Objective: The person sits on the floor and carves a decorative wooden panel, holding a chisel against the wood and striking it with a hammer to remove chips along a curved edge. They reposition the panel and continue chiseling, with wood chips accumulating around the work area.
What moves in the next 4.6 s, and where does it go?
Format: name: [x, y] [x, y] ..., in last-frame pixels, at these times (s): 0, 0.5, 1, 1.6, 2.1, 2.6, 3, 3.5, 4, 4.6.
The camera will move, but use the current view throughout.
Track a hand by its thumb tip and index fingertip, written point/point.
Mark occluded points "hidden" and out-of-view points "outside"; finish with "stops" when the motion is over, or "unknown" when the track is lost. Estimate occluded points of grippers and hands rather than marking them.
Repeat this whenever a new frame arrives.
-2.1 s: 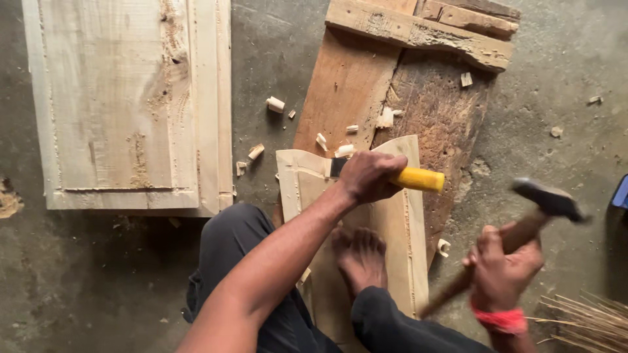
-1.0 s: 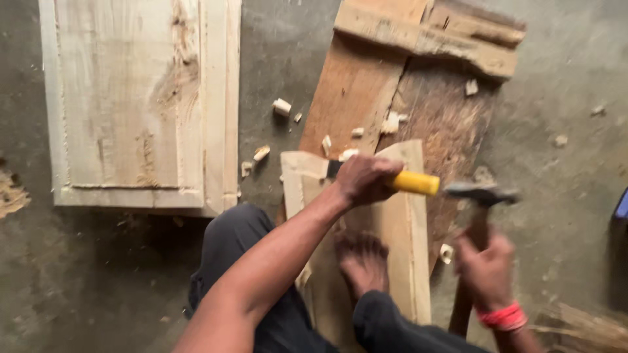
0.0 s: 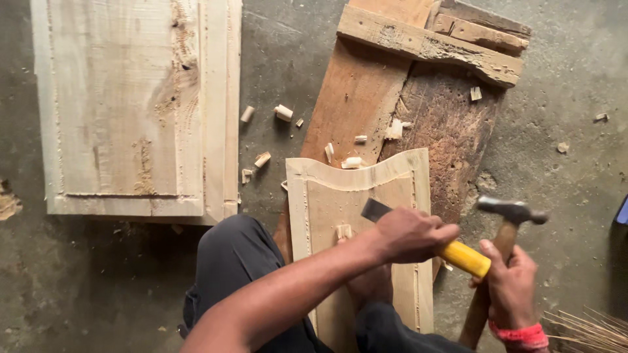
yellow-handled chisel: [444, 248] [442, 228] [457, 230] [457, 225] [445, 181] [441, 182] [439, 184] [436, 185] [431, 180] [425, 184]
wooden-handled ball-peen hammer: [495, 265] [447, 290] [449, 302] [451, 309] [508, 260] [499, 254] [481, 260] [496, 255] [491, 259] [480, 255]
left hand: [442, 242]/[440, 236] [438, 224]/[429, 216] [445, 220]/[440, 218] [447, 221]/[446, 212] [444, 185]/[436, 176] [445, 186]/[433, 179] [441, 190]/[430, 178] [438, 191]/[425, 183] [435, 186]/[425, 175] [433, 190]/[420, 179]
right hand: [485, 245]/[486, 252] [436, 265]/[432, 256] [434, 278]/[429, 281] [441, 296]/[438, 298] [531, 221]/[531, 219] [522, 210]/[521, 210] [506, 211]/[503, 220] [514, 214]/[513, 220] [501, 214]/[499, 220] [487, 213]/[485, 215]

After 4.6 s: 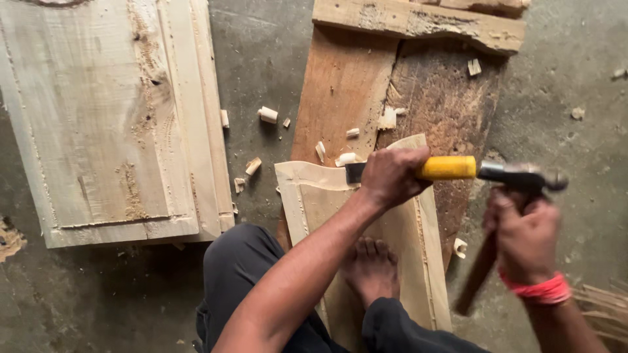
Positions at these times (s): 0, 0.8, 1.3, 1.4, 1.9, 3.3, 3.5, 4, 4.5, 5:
yellow-handled chisel: [428, 169] [443, 166] [438, 165] [436, 164] [434, 165] [445, 181] [442, 172] [437, 165] [432, 163] [426, 164]
wooden-handled ball-peen hammer: [494, 240] [512, 253] [520, 235] [504, 244] [504, 227] [525, 239] [524, 238] [496, 239] [489, 231] [501, 230]
left hand: [437, 175]/[422, 164] [442, 171]/[429, 164] [443, 167]/[427, 164] [439, 166]/[427, 161] [440, 169]/[423, 164] [443, 180]/[436, 172] [444, 173]/[431, 167] [440, 165]/[428, 163] [433, 168]/[422, 160] [433, 167]/[417, 165]
right hand: [498, 194]/[495, 197] [521, 204]/[524, 209] [536, 189]/[535, 196] [508, 195]/[508, 203] [526, 180]/[528, 181] [548, 187]/[550, 196] [541, 189]/[539, 200] [505, 182]/[510, 190] [512, 179]/[512, 189] [506, 184]/[508, 188]

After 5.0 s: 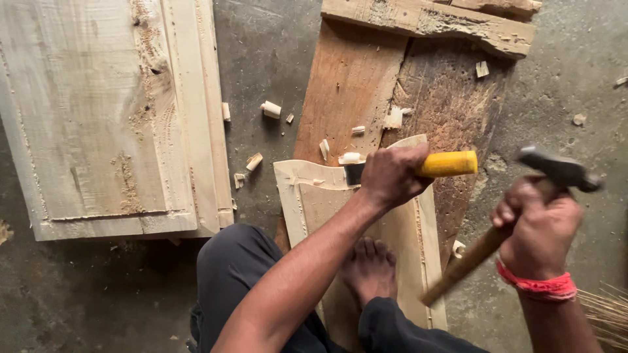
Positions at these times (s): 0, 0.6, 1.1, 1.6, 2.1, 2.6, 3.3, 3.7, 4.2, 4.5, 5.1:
yellow-handled chisel: [428, 165] [424, 166] [411, 165] [430, 173] [422, 171] [418, 172] [415, 170] [414, 170] [408, 169] [405, 169] [399, 170]
wooden-handled ball-peen hammer: [500, 232] [499, 230] [483, 240] [503, 243] [496, 251] [473, 249] [487, 246] [475, 238] [491, 242] stops
left hand: [435, 167]/[419, 165] [425, 172]/[414, 163] [413, 170]/[402, 162] [430, 177]/[421, 168] [425, 176]/[413, 167] [420, 178]/[410, 167] [416, 176]/[406, 167] [414, 177]/[402, 166] [410, 177]/[399, 164] [407, 175]/[396, 165] [398, 173]/[388, 167]
right hand: [508, 187]/[510, 191] [502, 191]/[500, 193] [483, 195]/[484, 195] [513, 196]/[515, 196] [496, 203]/[496, 203] [499, 204]/[502, 201] [486, 198]/[489, 195] [493, 191]/[498, 192] [486, 194]/[482, 203] [483, 195]/[481, 200] [491, 191]/[488, 198]

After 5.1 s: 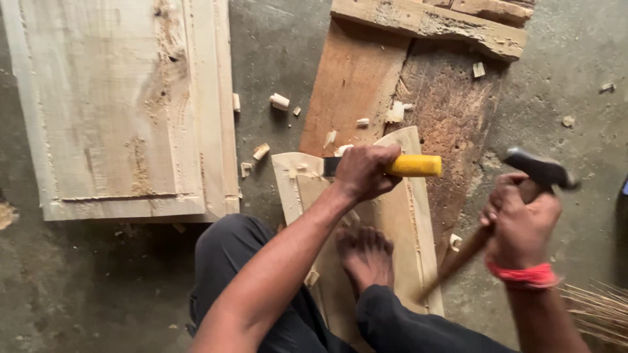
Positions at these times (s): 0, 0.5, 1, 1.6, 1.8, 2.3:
yellow-handled chisel: [398, 166] [392, 164] [386, 166] [383, 166] stops
wooden-handled ball-peen hammer: [488, 231] [479, 239] [471, 235] [458, 234] [452, 233] [473, 233]
left hand: [397, 169]/[387, 163] [394, 170]/[385, 161] [386, 169]/[380, 163] [382, 169]/[375, 162] [380, 165]/[373, 162] [377, 169]/[370, 162]
right hand: [485, 185]/[482, 192] [459, 195]/[456, 198] [452, 188]/[457, 202] [455, 192]/[457, 198] [465, 185]/[465, 187] [461, 189]/[458, 196]

